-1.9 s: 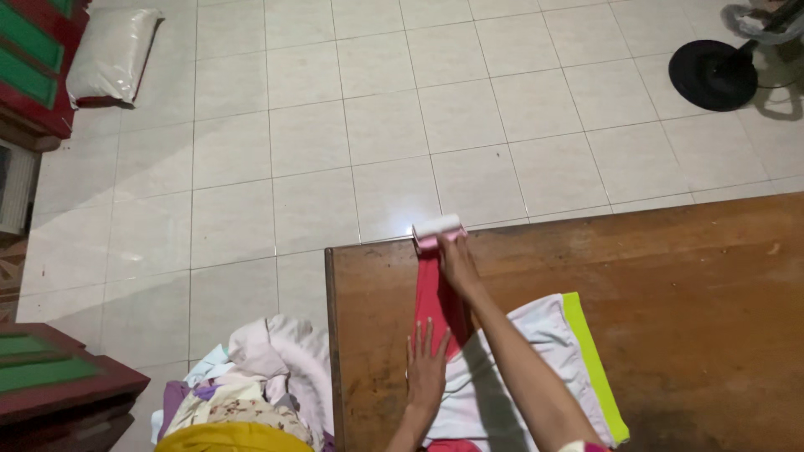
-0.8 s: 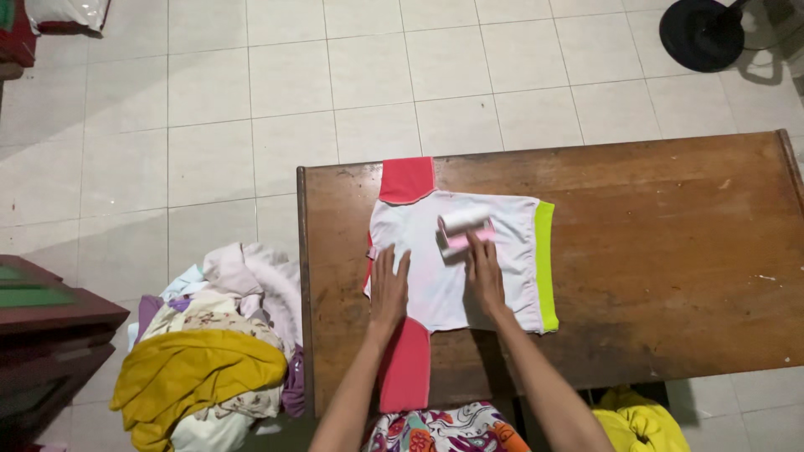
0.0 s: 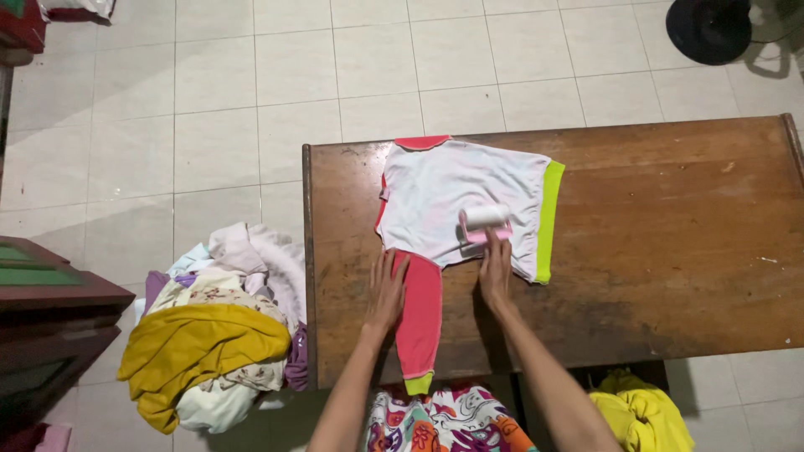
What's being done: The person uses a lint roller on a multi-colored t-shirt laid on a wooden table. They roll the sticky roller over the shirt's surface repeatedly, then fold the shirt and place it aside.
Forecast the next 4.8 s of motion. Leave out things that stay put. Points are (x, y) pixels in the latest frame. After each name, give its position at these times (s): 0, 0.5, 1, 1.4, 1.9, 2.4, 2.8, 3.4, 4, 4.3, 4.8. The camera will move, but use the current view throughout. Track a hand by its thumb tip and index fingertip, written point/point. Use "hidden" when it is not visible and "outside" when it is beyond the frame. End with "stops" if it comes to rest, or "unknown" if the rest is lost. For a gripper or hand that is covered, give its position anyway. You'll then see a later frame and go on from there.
pink lint roller: (486, 225) (487, 210) (424, 274) (425, 258) (453, 336) (462, 355) (438, 376) (436, 326) (429, 275) (508, 252) (590, 235)
left hand: (402, 285)/(405, 255) (418, 300)/(415, 263) (398, 298)/(395, 246) (372, 283)/(391, 250) (398, 292)/(401, 270) (412, 322)/(404, 286) (414, 328)/(404, 285) (412, 329)/(401, 286) (408, 311)/(394, 267) (401, 309)/(391, 266) (498, 292)/(502, 258)
right hand: (488, 253)/(488, 230) (494, 242)/(490, 215) (440, 314)/(426, 281) (437, 285)/(429, 262) (467, 348)/(452, 332) (479, 358)/(467, 348) (459, 374)/(443, 368) (459, 322)/(448, 315) (455, 279)/(444, 269) (522, 271)/(519, 258) (572, 264)/(582, 242)

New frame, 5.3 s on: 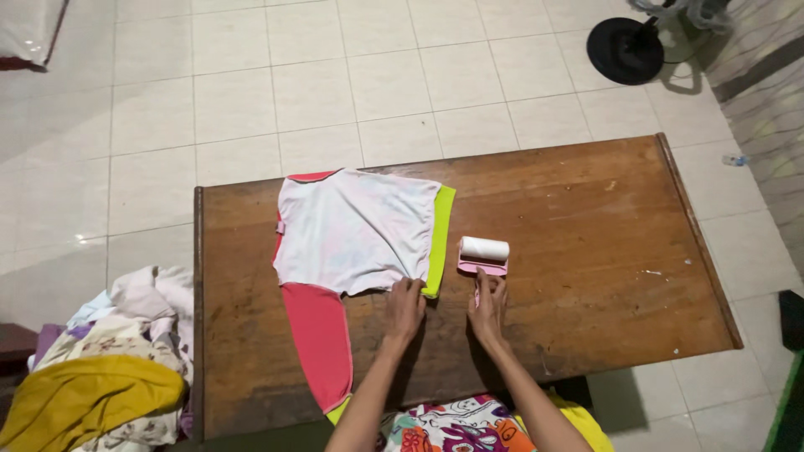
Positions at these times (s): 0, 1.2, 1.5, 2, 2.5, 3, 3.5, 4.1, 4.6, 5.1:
white shirt with red sleeves and lime trim: (361, 235) (352, 280) (349, 278) (358, 298) (338, 308) (341, 301) (336, 308) (332, 300) (389, 292) (384, 286)
left hand: (421, 295)/(422, 286) (304, 314)/(309, 300) (280, 312)/(286, 290) (362, 309)/(366, 296) (312, 267)/(329, 258) (309, 293)/(343, 285) (296, 311)/(334, 307) (276, 278)/(300, 267) (370, 333)/(377, 318) (288, 318)/(291, 321)
right hand: (473, 297)/(477, 268) (384, 332)/(391, 315) (421, 271)/(412, 267) (338, 314)/(336, 303) (415, 331)/(419, 313) (371, 304)/(379, 287) (394, 300)/(396, 289) (403, 278)/(394, 272) (400, 250)/(397, 248) (377, 258)/(394, 260)

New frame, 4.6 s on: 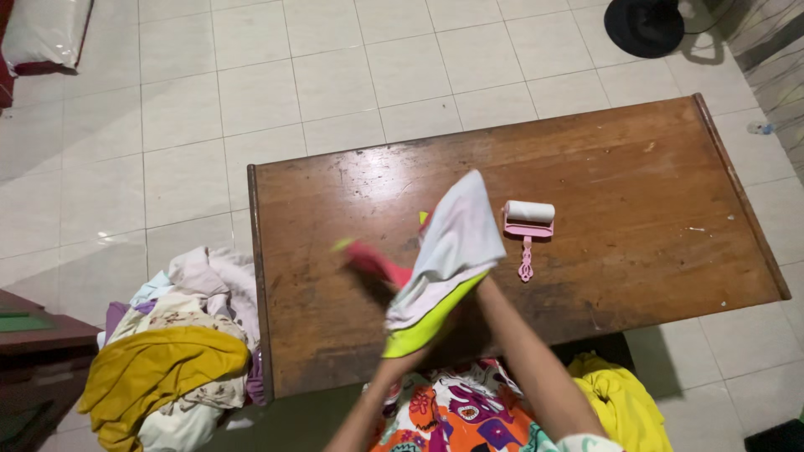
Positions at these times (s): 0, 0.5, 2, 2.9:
white shirt with red sleeves and lime trim: (440, 261) (434, 255) (401, 293) (401, 258)
left hand: (431, 296)/(434, 283) (345, 292)/(345, 296) (408, 288)/(397, 249) (415, 256)/(409, 245)
right hand: (446, 221)/(441, 221) (430, 227)/(445, 229) (429, 250)/(421, 249) (430, 268)/(426, 261)

